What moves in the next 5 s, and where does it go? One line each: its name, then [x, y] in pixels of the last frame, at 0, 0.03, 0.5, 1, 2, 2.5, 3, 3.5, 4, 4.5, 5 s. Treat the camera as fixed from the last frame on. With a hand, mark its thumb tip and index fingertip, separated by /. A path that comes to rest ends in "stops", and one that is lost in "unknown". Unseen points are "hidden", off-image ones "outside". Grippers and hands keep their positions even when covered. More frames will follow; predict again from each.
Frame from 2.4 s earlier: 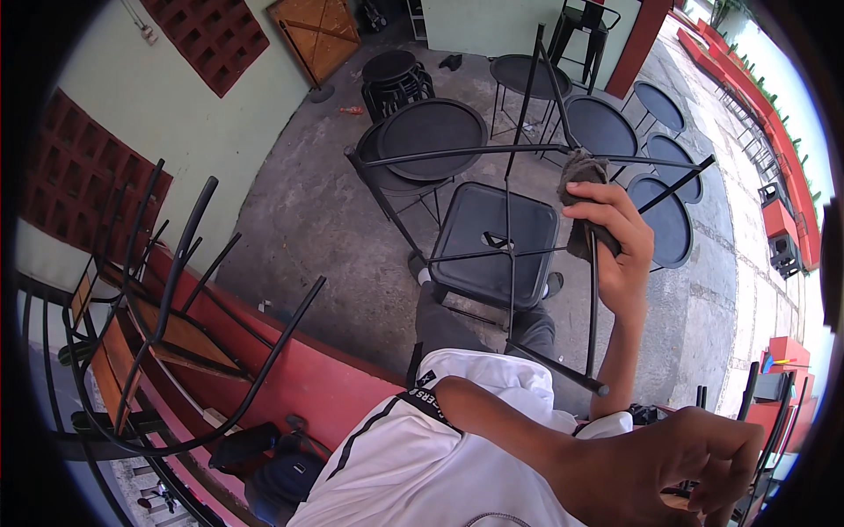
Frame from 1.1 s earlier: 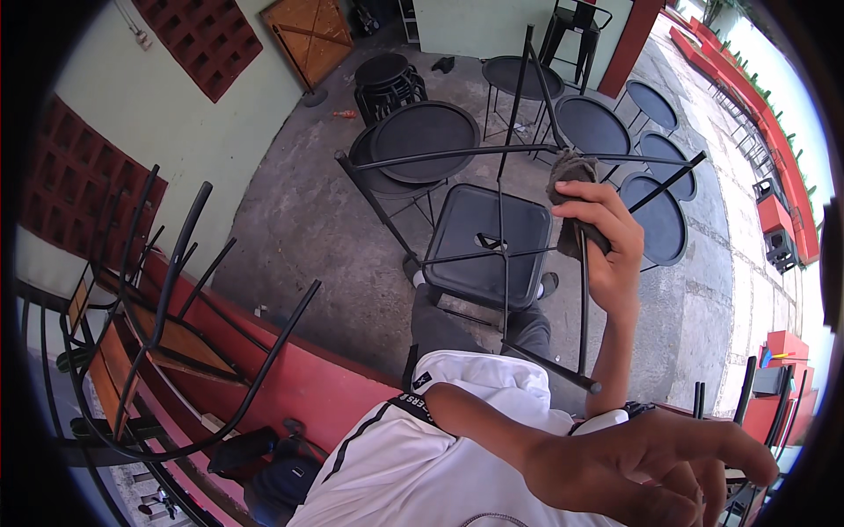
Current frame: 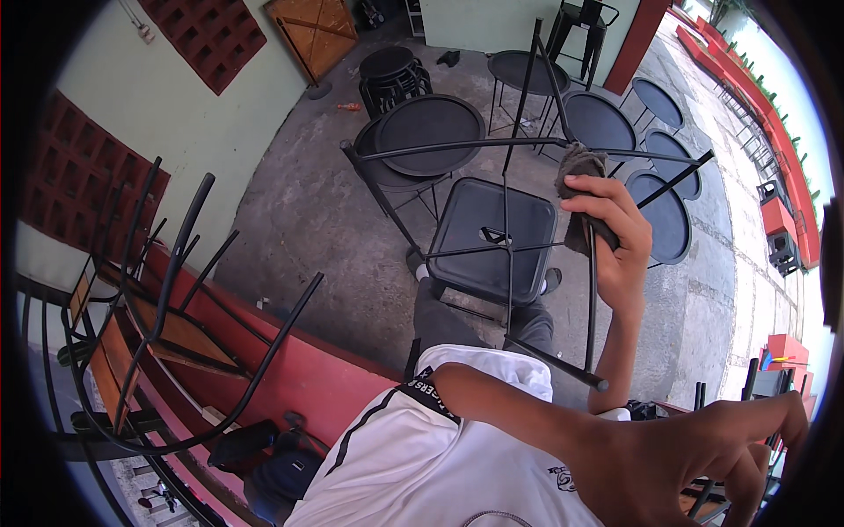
black metal folding table frame: [570, 144] [560, 144] [557, 143] [563, 144] [557, 145] [561, 145] [560, 130] [561, 140] [567, 163] [571, 160] [559, 157]
dark grey cleaning cloth: [582, 192] [573, 192] [572, 192] [577, 193] [571, 193] [572, 192] [576, 137] [569, 179] [539, 264] [525, 353] [510, 385]
right hand: [590, 227]/[566, 206] [589, 226]/[565, 206] [586, 227]/[560, 205] [586, 228]/[562, 207] [584, 228]/[563, 208] [586, 227]/[563, 200] [597, 170]/[568, 128] [585, 219]/[556, 186] [540, 313]/[523, 297] [524, 390]/[509, 382] [540, 411]/[529, 378]

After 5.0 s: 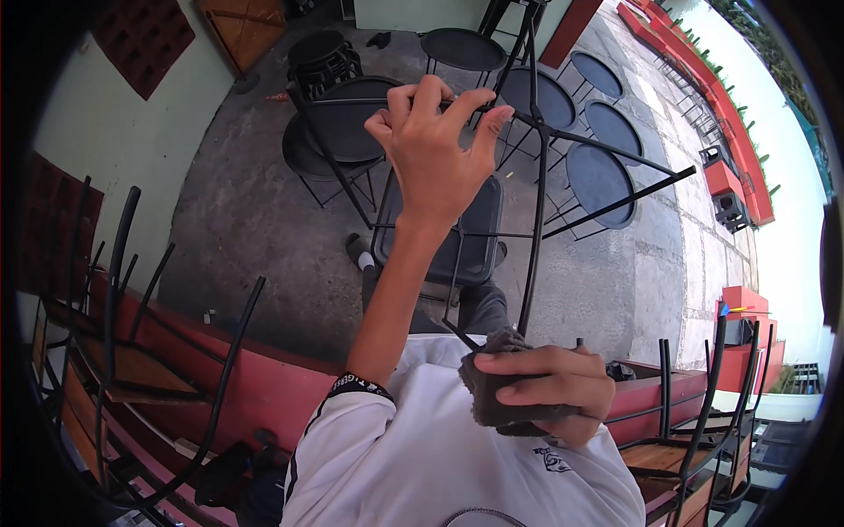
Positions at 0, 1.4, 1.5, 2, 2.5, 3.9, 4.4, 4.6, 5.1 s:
black metal folding table frame: [543, 129] [519, 129] [519, 130] [518, 128] [534, 132] [553, 124] [534, 136] [532, 136] [542, 137]
dark grey cleaning cloth: [504, 383] [516, 166] [516, 163] [498, 153] [527, 174] [510, 378] [477, 382] [468, 383] [482, 394]
left hand: [511, 115]/[493, 103] [441, 122]/[455, 111] [438, 124]/[454, 111] [438, 124]/[455, 110] [442, 123]/[463, 110] unknown
right hand: [538, 406]/[525, 375] [537, 159]/[522, 155] [535, 151]/[519, 145] [513, 147]/[497, 154] [550, 172]/[530, 154] [514, 405]/[506, 348] [466, 408]/[456, 360] [455, 405]/[445, 360] [489, 414]/[458, 380]

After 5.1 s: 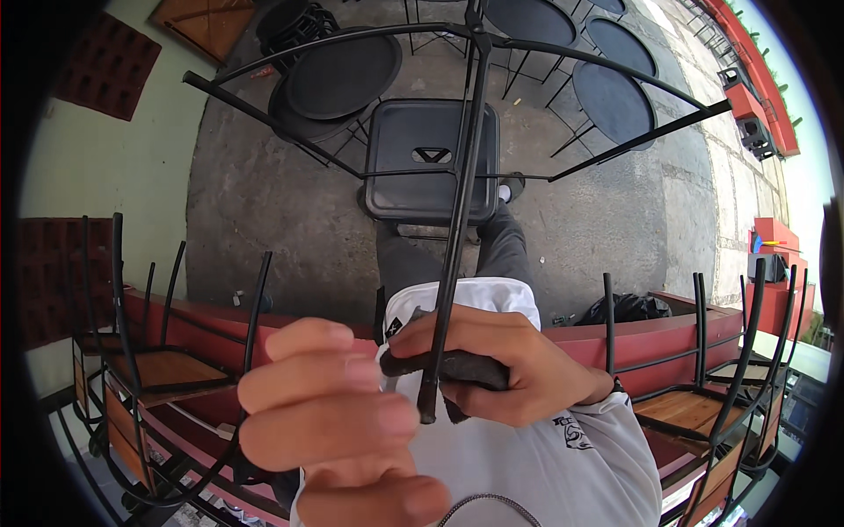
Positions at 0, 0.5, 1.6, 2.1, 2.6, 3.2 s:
black metal folding table frame: [481, 40] [455, 54] [446, 37] [455, 44] [457, 54] [440, 22]
dark grey cleaning cloth: [451, 368] [391, 372] [444, 278] [454, 273] [558, 245] [544, 248]
left hand: outside/[438, 524] [456, 444]/[473, 365] [460, 306]/[399, 272] [456, 290]/[451, 282] [327, 242]/[327, 239] [282, 188]/[272, 179]
right hand: [466, 389]/[415, 354] [425, 415]/[398, 389] [440, 295]/[438, 282] [456, 285]/[439, 273] [563, 238]/[569, 226] [540, 237]/[541, 227]

